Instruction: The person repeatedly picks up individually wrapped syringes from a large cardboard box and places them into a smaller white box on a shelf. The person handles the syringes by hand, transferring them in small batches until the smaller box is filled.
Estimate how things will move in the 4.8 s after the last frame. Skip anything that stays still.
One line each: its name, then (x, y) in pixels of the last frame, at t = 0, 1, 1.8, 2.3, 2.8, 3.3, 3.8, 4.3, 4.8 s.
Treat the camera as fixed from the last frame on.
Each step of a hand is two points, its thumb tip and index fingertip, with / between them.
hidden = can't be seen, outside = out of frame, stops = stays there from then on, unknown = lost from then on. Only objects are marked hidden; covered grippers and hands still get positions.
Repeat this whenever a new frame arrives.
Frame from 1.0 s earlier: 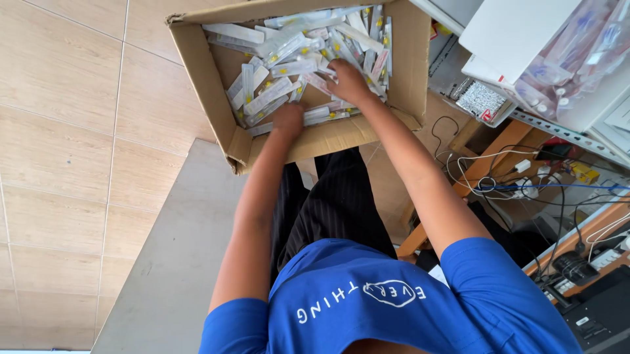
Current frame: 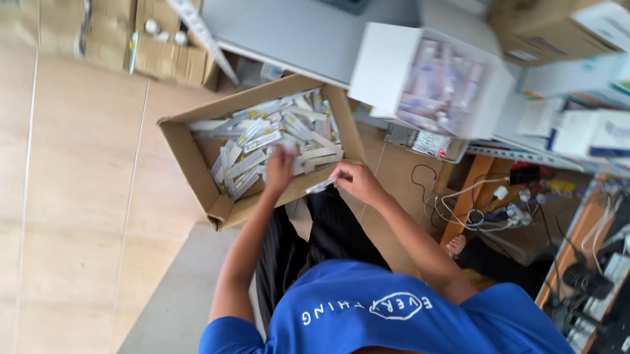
large brown cardboard box: (264, 149) (264, 149) (264, 149) (242, 164) (236, 156) (240, 155) (239, 156) (243, 157) (248, 154)
wrapped syringe packet: (320, 186) (487, 88) (499, 72) hidden hidden hidden hidden hidden hidden
wrapped syringe packet: (283, 148) (478, 59) hidden hidden hidden hidden hidden hidden hidden
left hand: (290, 154)/(286, 149) (488, 64)/(474, 40) (478, 83)/(491, 71) (249, 228)/(231, 222) (231, 223)/(225, 210) (237, 227)/(230, 212) (239, 225)/(232, 210) (237, 225)/(239, 210) (253, 222)/(243, 209)
right hand: (336, 181)/(336, 179) (479, 116)/(480, 96) (475, 110)/(502, 68) (309, 160)/(308, 141) (251, 174)/(245, 156) (291, 135)/(294, 123) (280, 175)/(277, 162) (226, 157)/(219, 151) (262, 178)/(253, 175)

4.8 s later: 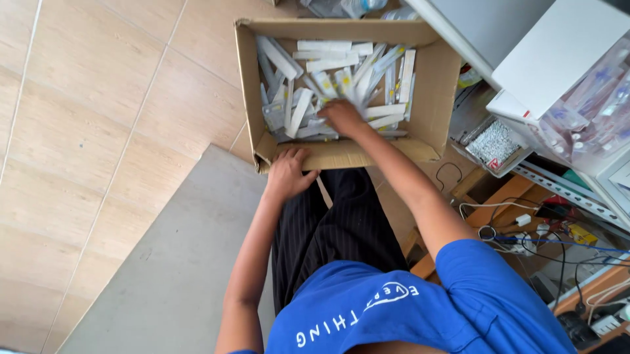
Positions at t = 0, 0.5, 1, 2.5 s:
large brown cardboard box: (345, 93) (359, 78) (364, 76) (355, 81)
pink-printed wrapped syringe: (368, 104) (368, 104) (362, 93) (390, 108)
left hand: (316, 169)/(307, 151) (311, 139)/(308, 130) (299, 97)/(281, 83) (348, 123)/(345, 125)
right hand: (327, 123)/(319, 116) (359, 131)/(352, 127) (390, 91)/(381, 85) (396, 129)/(400, 126)

